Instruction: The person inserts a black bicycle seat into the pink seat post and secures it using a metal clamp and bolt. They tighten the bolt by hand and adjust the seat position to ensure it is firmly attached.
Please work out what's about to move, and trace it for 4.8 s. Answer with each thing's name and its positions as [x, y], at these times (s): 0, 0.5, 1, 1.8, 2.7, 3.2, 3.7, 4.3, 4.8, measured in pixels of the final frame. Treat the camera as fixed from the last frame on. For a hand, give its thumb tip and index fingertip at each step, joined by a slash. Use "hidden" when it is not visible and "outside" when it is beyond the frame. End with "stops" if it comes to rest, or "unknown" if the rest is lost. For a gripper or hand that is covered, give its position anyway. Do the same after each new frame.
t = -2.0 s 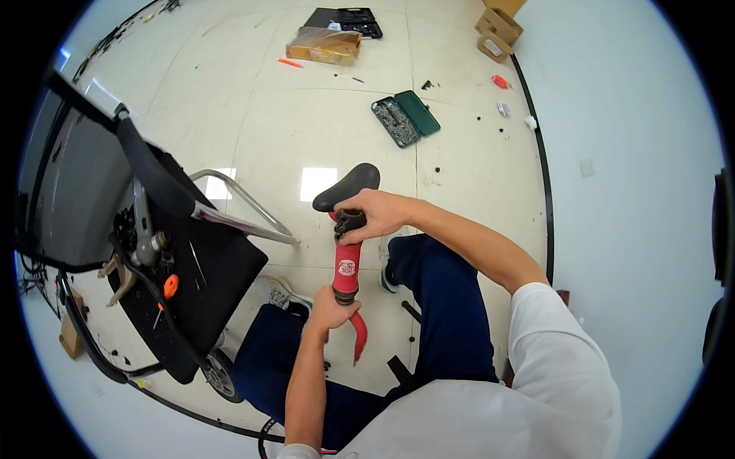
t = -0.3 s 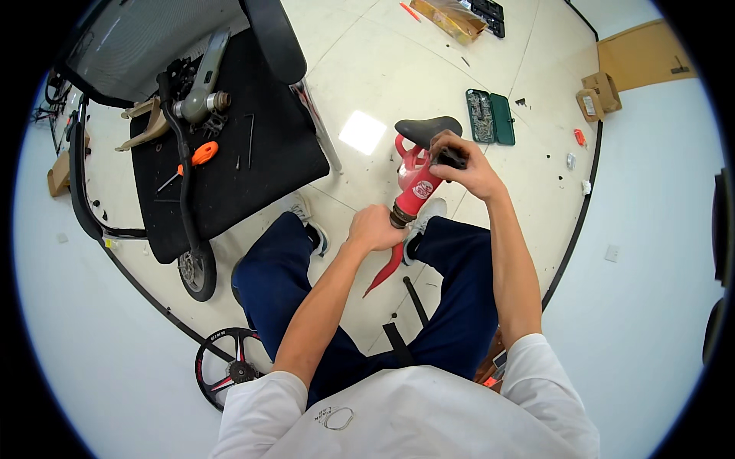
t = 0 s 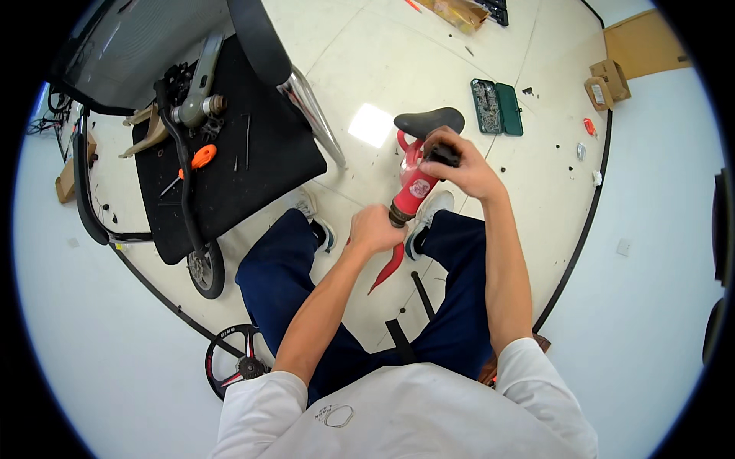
pink bicycle frame with black seat: [413, 172] [413, 176] [414, 178] [404, 172] [403, 180] [396, 214] [392, 169] [408, 175] [402, 172]
pink bicycle fork with rusty steerer tube: [396, 243] [402, 245] [400, 245] [387, 244] [396, 250] [389, 261] [392, 271] [406, 246] [404, 238]
black metal clamp: [444, 154] [445, 161] [450, 153] [430, 143] [406, 143] [402, 184] [398, 207] [421, 140] [415, 119]
stack of headset bearing rings: [399, 215] [402, 220] [411, 213] [398, 212] [392, 222] [385, 246] [387, 257] [401, 225] [399, 210]
left hand: [402, 228]/[387, 229] [407, 232]/[393, 233] [407, 232]/[396, 231] [397, 226]/[383, 227] [402, 237]/[390, 238] [397, 255]/[386, 253] [397, 259]/[388, 259] [408, 235]/[394, 240] [408, 226]/[396, 231]
right hand: [421, 171]/[426, 152] [417, 183]/[429, 161] [419, 164]/[435, 150] [399, 154]/[416, 139] [401, 166]/[410, 125] [428, 169]/[389, 163] [415, 207]/[386, 184] [442, 139]/[414, 118] [396, 146]/[393, 146]

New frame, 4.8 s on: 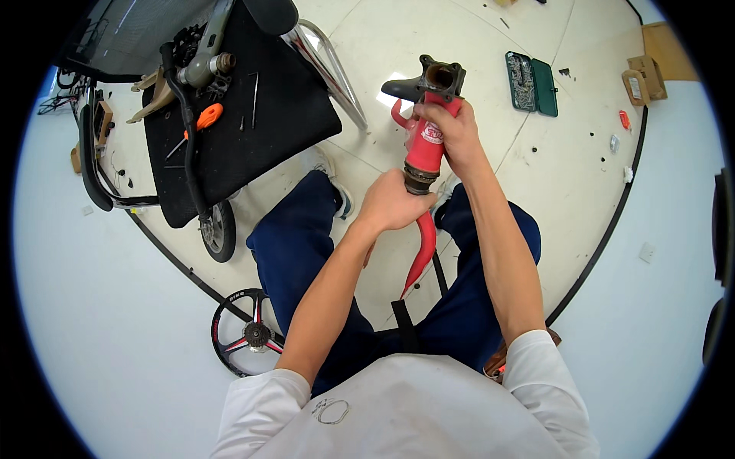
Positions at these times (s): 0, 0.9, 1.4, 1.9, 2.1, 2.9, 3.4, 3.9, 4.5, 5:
pink bicycle frame with black seat: [424, 138] [426, 134] [423, 129] [473, 80] [485, 97] [471, 138] [471, 149] [463, 127] stops
pink bicycle fork with rusty steerer tube: [421, 211] [426, 210] [425, 208] [398, 208] [399, 187] [384, 151] [387, 158] [421, 153] [411, 162] [417, 167]
stack of headset bearing rings: [419, 180] [421, 181] [420, 175] [397, 208] [397, 180] [384, 146] [388, 154] [422, 143] [436, 134] [470, 111]
left hand: [428, 199]/[413, 202] [427, 196]/[415, 198] [427, 193]/[414, 193] [405, 224]/[393, 223] [406, 202]/[392, 205] [389, 166]/[370, 174] [390, 169]/[369, 180] [422, 170]/[403, 176] [416, 175]/[393, 179] [419, 181]/[398, 184]
right hand: [418, 108]/[415, 108] [418, 105]/[415, 103] [410, 100]/[411, 101] [491, 40]/[483, 47] [499, 54]/[491, 61] [398, 174]/[409, 164] [388, 188]/[395, 179] [429, 122]/[422, 127] [420, 128]/[423, 118] [459, 102]/[456, 97]

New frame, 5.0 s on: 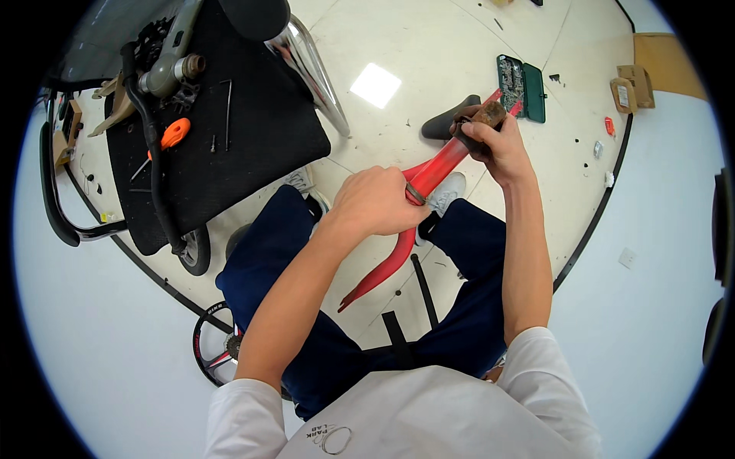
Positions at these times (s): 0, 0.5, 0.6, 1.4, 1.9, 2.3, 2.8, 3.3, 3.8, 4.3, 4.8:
pink bicycle fork with rusty steerer tube: [415, 195] [390, 205] [387, 196] [359, 195] [393, 185] [410, 194] [405, 194] [410, 191] [434, 213] [430, 194] [424, 154]
stack of headset bearing rings: [475, 134] [513, 136] [493, 131] [400, 162] [467, 102] [498, 115] [489, 114] [486, 121] [472, 177] [426, 191] [419, 152]
small dark metal ring: hidden hidden hidden [399, 163] [376, 129] stops
left hand: [416, 211]/[392, 212] [395, 221]/[372, 219] [394, 212]/[374, 211] [363, 202]/[345, 210] [400, 202]/[373, 206] [413, 212]/[390, 212] [408, 214]/[384, 213] [413, 210]/[392, 207] [438, 233]/[423, 230] [436, 211]/[420, 208] [436, 172]/[421, 169]
right hand: [465, 125]/[460, 116] [515, 119]/[503, 124] [495, 112]/[482, 119] [399, 145]/[392, 150] [467, 88]/[456, 90] [506, 102]/[485, 99] [497, 106]/[470, 101] [511, 95]/[479, 81] [545, 112]/[504, 94] [485, 107]/[459, 107] [424, 131]/[394, 131]

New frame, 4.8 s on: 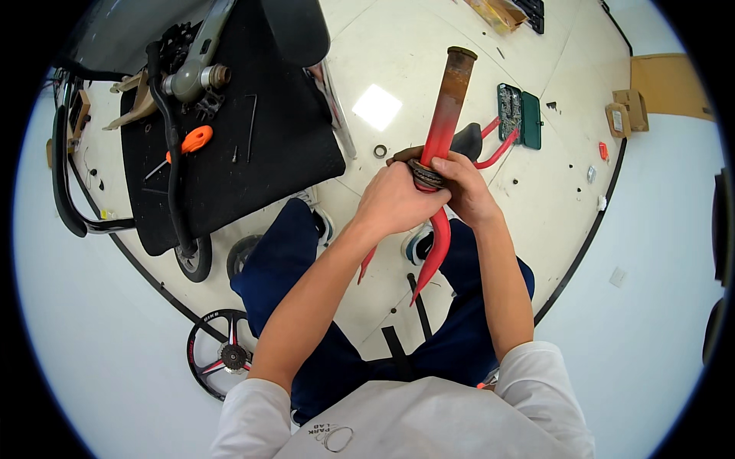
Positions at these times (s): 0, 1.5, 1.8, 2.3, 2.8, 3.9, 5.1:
pink bicycle fork with rusty steerer tube: [431, 177] [448, 208] [454, 224] [448, 218] [449, 243] [449, 237] [431, 197]
stack of headset bearing rings: [427, 176] [443, 209] [447, 224] [445, 218] [446, 243] [445, 237] [428, 197]
left hand: [441, 194]/[427, 191] [453, 227]/[430, 220] [460, 241]/[441, 235] [446, 237]/[432, 223] [461, 276]/[449, 264] [452, 269]/[443, 256] [430, 212]/[410, 212]
right hand: [434, 157]/[406, 155] [562, 129]/[535, 142] [546, 146]/[523, 155] [551, 120]/[529, 143] [521, 141]/[492, 160] [520, 148]/[512, 168] [467, 115]/[464, 133]

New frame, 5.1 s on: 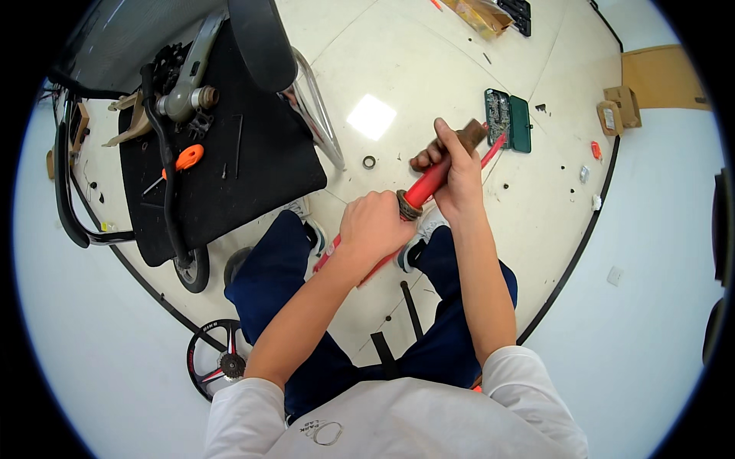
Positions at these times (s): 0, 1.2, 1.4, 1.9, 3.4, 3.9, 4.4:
pink bicycle frame with black seat: [482, 158] [482, 158] [482, 158] [482, 158] [482, 158] [482, 158] [435, 171]
pink bicycle fork with rusty steerer tube: [409, 205] [409, 201] [410, 207] [404, 197] [415, 172] [407, 181] [390, 224]
stack of headset bearing rings: [408, 205] [409, 201] [411, 206] [401, 199] [413, 171] [406, 179] [390, 224]
left hand: [410, 220]/[391, 220] [415, 218]/[397, 221] [417, 224]/[403, 220] [410, 215]/[404, 200] [427, 193]/[405, 166] [432, 182]/[410, 182] [405, 234]/[381, 225]
right hand: [439, 123]/[437, 141] [416, 138]/[416, 160] [408, 164]/[402, 182] [391, 190]/[368, 179] [424, 160]/[424, 151] [475, 144]/[481, 141] [441, 152]/[453, 153]

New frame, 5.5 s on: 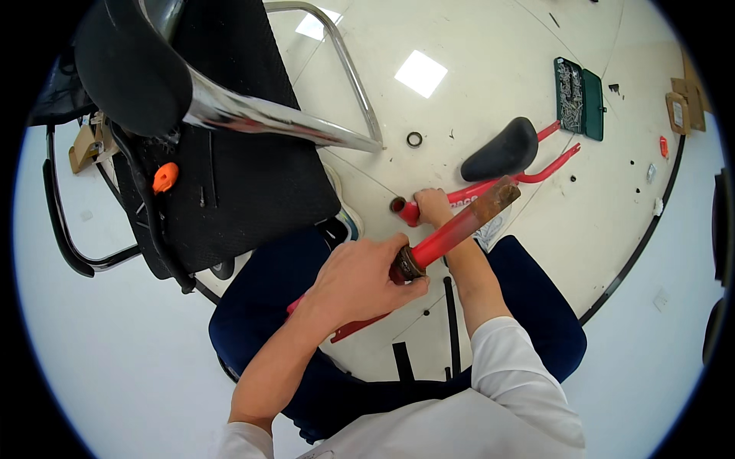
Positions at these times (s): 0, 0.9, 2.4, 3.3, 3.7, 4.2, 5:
pink bicycle frame with black seat: [477, 192] hidden [434, 337] [235, 451] outside [594, 164] hidden
pink bicycle fork with rusty steerer tube: [411, 263] [425, 263] [396, 288] [413, 276] [438, 283] [509, 257] hidden
stack of headset bearing rings: [410, 263] [423, 263] [403, 279] hidden hidden hidden hidden
left hand: [423, 282]/[399, 264] [431, 288]/[426, 270] [440, 295]/[420, 250] [456, 306]/[455, 256] [495, 294]/[483, 236] [553, 235]/[518, 193] unknown
right hand: [419, 220]/[419, 202] [571, 218]/[583, 178] [442, 282]/[435, 236] [571, 196]/[571, 166] [594, 251]/[593, 244] [552, 252]/[544, 254] [645, 113]/[643, 121]

